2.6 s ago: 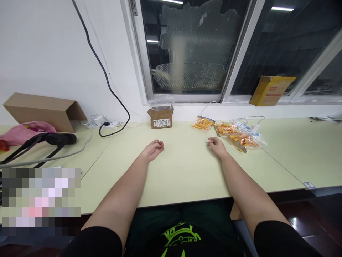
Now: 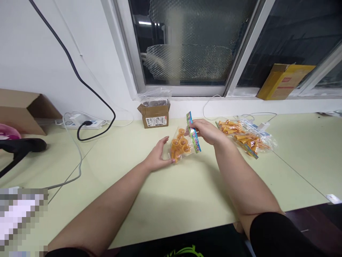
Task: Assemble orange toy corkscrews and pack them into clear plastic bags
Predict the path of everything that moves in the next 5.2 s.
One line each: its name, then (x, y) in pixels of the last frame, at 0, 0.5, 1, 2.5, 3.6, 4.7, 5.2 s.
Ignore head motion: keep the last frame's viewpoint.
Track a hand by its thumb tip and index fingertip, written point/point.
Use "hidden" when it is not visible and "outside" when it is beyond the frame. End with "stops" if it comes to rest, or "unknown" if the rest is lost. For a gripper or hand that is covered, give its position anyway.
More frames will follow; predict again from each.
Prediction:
clear plastic bag with colorful header: (184, 141) (194, 135) hidden (187, 124) (190, 125) stops
clear plastic bag with colorful header: (233, 128) (233, 128) (233, 128) (233, 128) (231, 127) (170, 137) (183, 135)
bunch of orange toy corkscrews: (180, 146) (176, 150) (182, 156) (183, 162) stops
bunch of orange toy corkscrews: (232, 128) (232, 128) (232, 128) (232, 128) (228, 126) (169, 138) (181, 135)
left hand: (174, 161)/(168, 137) (175, 164)/(170, 138) (175, 163)/(178, 150) (170, 154)/(171, 148) (171, 154)/(173, 149) (174, 141)/(177, 138) (169, 146)/(175, 137)
right hand: (189, 126)/(190, 129) (200, 118)/(200, 121) unknown

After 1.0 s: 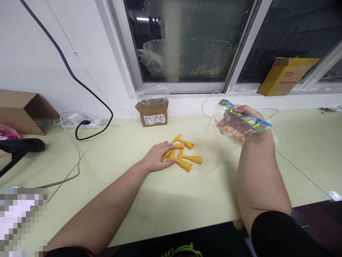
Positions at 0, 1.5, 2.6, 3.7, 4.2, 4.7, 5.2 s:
clear plastic bag with colorful header: (233, 125) (233, 125) (230, 124) (166, 135) (179, 133) (183, 128) (181, 124)
bunch of orange toy corkscrews: (232, 125) (232, 125) (227, 124) (165, 136) (178, 133) (182, 137) (180, 138)
left hand: (174, 162)/(176, 148) (168, 153)/(170, 146) (170, 152)/(171, 147) (172, 139)/(175, 137) (166, 144)/(173, 135) (167, 139)/(174, 137) (162, 137)/(176, 140)

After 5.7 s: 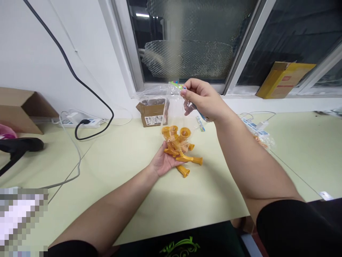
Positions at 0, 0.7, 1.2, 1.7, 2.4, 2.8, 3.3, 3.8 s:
clear plastic bag with colorful header: (176, 118) (200, 114) (218, 79) (180, 133) (174, 136) (178, 131) (178, 129) (176, 126)
bunch of orange toy corkscrews: (176, 142) (168, 146) (172, 151) stops
left hand: (166, 140)/(180, 142) (172, 140)/(169, 142) (171, 148)/(166, 145) (170, 153)/(164, 143) (155, 129)/(147, 126) (159, 130)/(152, 125) (160, 132)/(157, 128) (162, 137)/(161, 128)
right hand: (179, 91)/(185, 94) (217, 93)/(220, 97) (234, 108)/(237, 110) (201, 125)/(201, 124) (195, 125)/(198, 125) (195, 122)/(201, 118) (193, 132)/(192, 115) (194, 125)/(193, 125)

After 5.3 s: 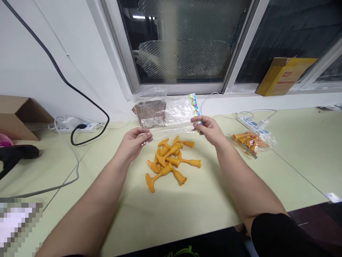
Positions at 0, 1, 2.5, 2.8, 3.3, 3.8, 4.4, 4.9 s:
clear plastic bag with colorful header: (170, 116) (178, 139) (190, 126) (187, 125) (184, 127) stops
clear plastic bag with colorful header: (252, 142) (252, 142) (252, 142) (252, 142) (252, 142) (237, 144) (207, 159) (214, 153)
bunch of orange toy corkscrews: (250, 141) (250, 141) (250, 141) (250, 141) (250, 141) (236, 143) (206, 156) (209, 149)
left hand: (151, 135)/(148, 132) (152, 138)/(152, 130) (149, 144)/(149, 141) (149, 146)/(149, 144) (148, 147)/(149, 144) (147, 145)/(149, 143) (154, 155)/(157, 153) (150, 156)/(153, 154)
right hand: (194, 125)/(192, 121) (195, 135)/(190, 133) (205, 129)/(210, 126) (200, 128)/(205, 125) (203, 129)/(207, 122) (233, 152)/(231, 141) (220, 151)/(220, 154) (223, 135)/(223, 137)

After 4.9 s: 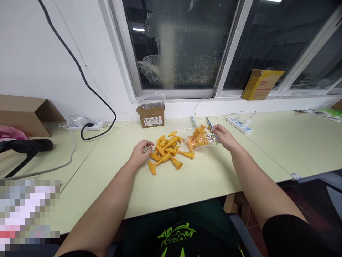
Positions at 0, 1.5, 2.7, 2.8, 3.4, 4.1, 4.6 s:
clear plastic bag with colorful header: (200, 136) (193, 133) (171, 135) (168, 137) (172, 146) (172, 156) (172, 159)
bunch of orange toy corkscrews: (198, 137) (193, 140) (184, 153) stops
left hand: (151, 148)/(153, 146) (151, 149)/(154, 147) (150, 139)/(144, 132) (153, 140)/(144, 132) (159, 147)/(159, 142) (157, 153)/(160, 141) (156, 148)/(156, 144)
right hand: (211, 130)/(212, 132) (192, 119)/(196, 120) (188, 131)/(192, 129) (188, 137)/(192, 132) (192, 144)/(188, 141) stops

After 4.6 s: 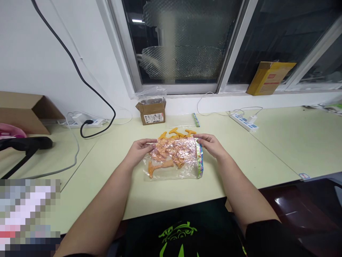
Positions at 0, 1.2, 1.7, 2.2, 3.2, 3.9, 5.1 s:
clear plastic bag with colorful header: (174, 158) (172, 138) (185, 122) stops
orange toy corkscrew: hidden hidden hidden hidden hidden (173, 137) (156, 136)
left hand: (156, 146)/(157, 142) (159, 149)/(154, 132) (154, 144)/(150, 134) (153, 147)/(154, 141) (168, 150)/(169, 141) (172, 150)/(177, 141) (152, 134)/(149, 133)
right hand: (196, 141)/(192, 137) (192, 141)/(193, 141) (198, 125)/(200, 123) (194, 126)/(193, 123) (195, 138)/(192, 134) (185, 134)/(192, 137) (187, 139)/(187, 132)

